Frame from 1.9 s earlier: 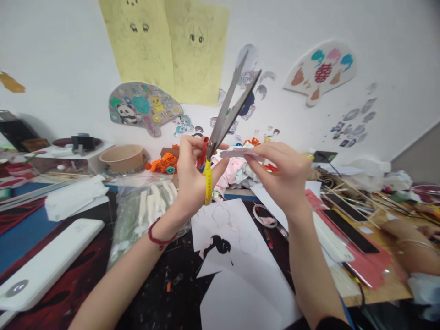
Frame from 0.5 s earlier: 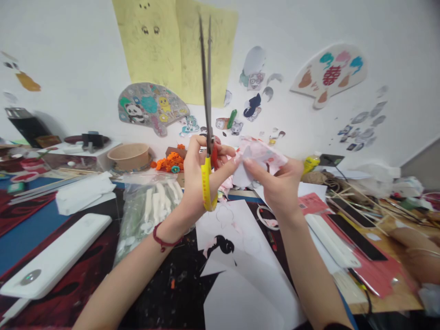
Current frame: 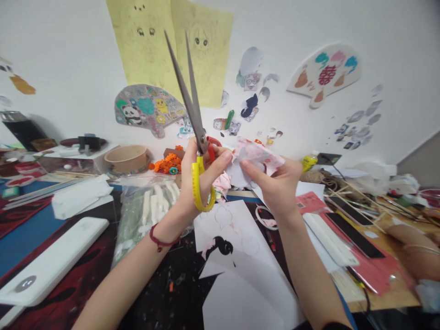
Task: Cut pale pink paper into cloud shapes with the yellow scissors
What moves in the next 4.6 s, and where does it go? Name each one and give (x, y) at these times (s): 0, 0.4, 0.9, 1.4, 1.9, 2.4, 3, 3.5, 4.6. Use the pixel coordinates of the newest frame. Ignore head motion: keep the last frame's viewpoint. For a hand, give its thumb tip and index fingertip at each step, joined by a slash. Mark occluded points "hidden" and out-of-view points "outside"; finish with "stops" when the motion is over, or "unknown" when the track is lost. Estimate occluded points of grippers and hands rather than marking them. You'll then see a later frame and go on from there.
scissors with yellow and red handles: (202, 143) (206, 145) (215, 152) (226, 154) (241, 158) (246, 162) stops
pale pink floral sheet with cloud template: (253, 161) (254, 160) (251, 166) (254, 168) (291, 150) (280, 151) (276, 154) (275, 155) (279, 157)
left hand: (233, 152)/(220, 149) (239, 161)/(220, 147) (243, 165)/(221, 151) (240, 165)/(221, 156) (244, 174)/(223, 153) (246, 177)/(227, 159) (246, 177)/(226, 163) (242, 174)/(226, 163) (242, 175)/(228, 165)
right hand: (243, 162)/(244, 158) (243, 161)/(243, 160) (250, 169)/(248, 165) (252, 165)/(251, 168) (297, 140)/(296, 149) (285, 148)/(283, 149) (280, 149)/(279, 156) (280, 150)/(279, 159) (284, 151)/(286, 158)

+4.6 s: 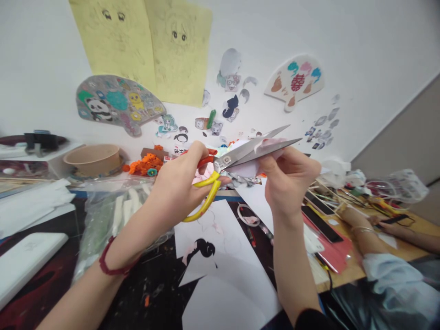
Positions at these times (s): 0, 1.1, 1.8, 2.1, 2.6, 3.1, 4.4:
pale pink floral sheet with cloud template: (253, 159) (259, 163) (261, 167) (261, 169) (258, 170) (254, 170) (246, 173)
left hand: (220, 176)/(206, 166) (223, 180)/(205, 170) (223, 180)/(205, 174) (225, 179)/(201, 175) (223, 180)/(198, 176) (214, 182)/(199, 168) (221, 184)/(201, 171)
right hand: (258, 152)/(259, 159) (262, 154)/(262, 162) (265, 156)/(269, 171) (266, 158)/(265, 161) (263, 161)/(265, 165) (258, 162)/(258, 164) (250, 164)/(251, 168)

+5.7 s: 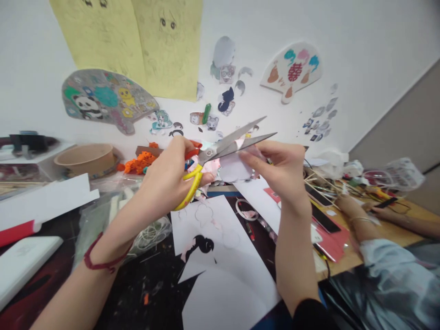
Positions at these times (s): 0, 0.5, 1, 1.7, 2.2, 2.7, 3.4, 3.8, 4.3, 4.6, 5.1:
scissors with yellow and red handles: (209, 154) (193, 145) (192, 151) (187, 144) (182, 142) (181, 140) (190, 144) (191, 145) (198, 150) stops
pale pink floral sheet with cloud template: (236, 165) (221, 187) (218, 184) (211, 175) (211, 167) (211, 166) (216, 164) (217, 161) (218, 166) stops
left hand: (206, 171)/(190, 153) (210, 158)/(193, 154) (213, 169)/(193, 155) (212, 166)/(185, 152) (212, 164)/(184, 150) (213, 163)/(183, 150) (214, 165)/(189, 154) (214, 169)/(186, 154) (218, 174)/(189, 158) (217, 174)/(189, 159) (216, 170)/(188, 158)
right hand: (241, 156)/(246, 164) (218, 181)/(227, 188) (213, 181)/(219, 187) (207, 183)/(221, 186) (212, 174)/(222, 182) (219, 161)/(231, 177) (217, 165)/(225, 173) (216, 164)/(224, 169) (217, 159)/(217, 160) stops

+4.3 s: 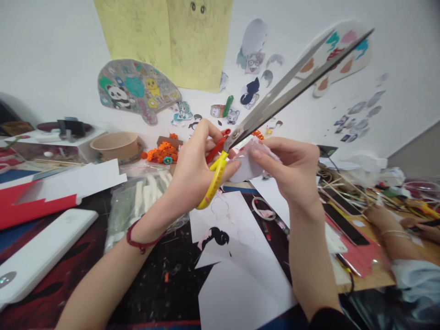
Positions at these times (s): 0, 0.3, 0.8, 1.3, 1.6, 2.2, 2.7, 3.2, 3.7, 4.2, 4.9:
scissors with yellow and red handles: (231, 141) (232, 142) (231, 142) (243, 144) (232, 140) (228, 142) (236, 147) (207, 135) stops
pale pink floral sheet with cloud template: (250, 159) (250, 161) (249, 163) (268, 151) (273, 149) (242, 175) (250, 165) (258, 148) (252, 154) (256, 143) (266, 141)
left hand: (249, 168)/(221, 149) (248, 168)/(221, 150) (248, 164)/(220, 149) (248, 166)/(223, 140) (245, 157)/(219, 141) (244, 164)/(222, 148) (242, 171)/(223, 150) (241, 156)/(216, 135) (239, 151)/(213, 136) (238, 151)/(213, 133) (244, 149)/(214, 137)
right hand: (250, 152)/(249, 153) (251, 152)/(253, 151) (250, 155)/(252, 152) (284, 130)/(288, 127) (284, 135)/(287, 132) (239, 165)/(239, 165) (238, 161)/(238, 156) (242, 160)/(240, 147) (248, 164)/(247, 158) (257, 157)/(257, 155) (247, 155)/(265, 167)

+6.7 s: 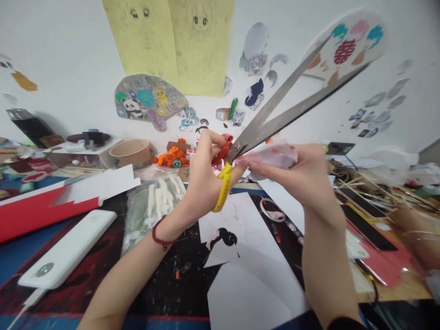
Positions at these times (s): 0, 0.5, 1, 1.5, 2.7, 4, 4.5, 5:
scissors with yellow and red handles: (234, 151) (222, 142) (238, 158) (243, 159) (245, 157) stops
pale pink floral sheet with cloud template: (271, 157) (307, 143) (347, 132) (312, 139) (314, 139) (331, 137) (328, 146) (340, 122)
left hand: (253, 168)/(225, 153) (239, 155)/(221, 143) (247, 168)/(229, 157) (250, 171)/(232, 159) (249, 167)/(231, 160) (246, 170)/(230, 160) (250, 168)/(231, 160) (252, 169)/(233, 162)
right hand: (248, 164)/(250, 160) (271, 144)/(281, 141) (312, 127)/(319, 130) (281, 137)/(289, 135) (284, 137)/(291, 132) (292, 142)/(305, 134) (294, 150)/(305, 147) (313, 134)/(317, 142)

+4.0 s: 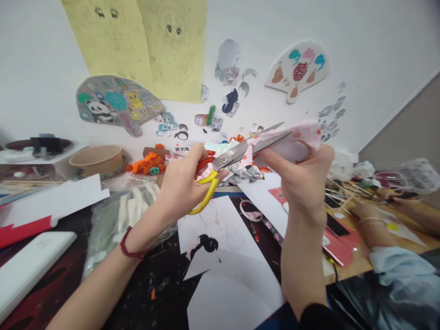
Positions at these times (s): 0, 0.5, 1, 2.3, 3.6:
pale pink floral sheet with cloud template: (285, 144) (284, 152) (290, 131) (309, 125) (305, 129)
right hand: (256, 148)/(266, 141) (258, 155)/(268, 152) (271, 141)/(276, 148) (267, 143)/(281, 148) (268, 153)/(279, 149)

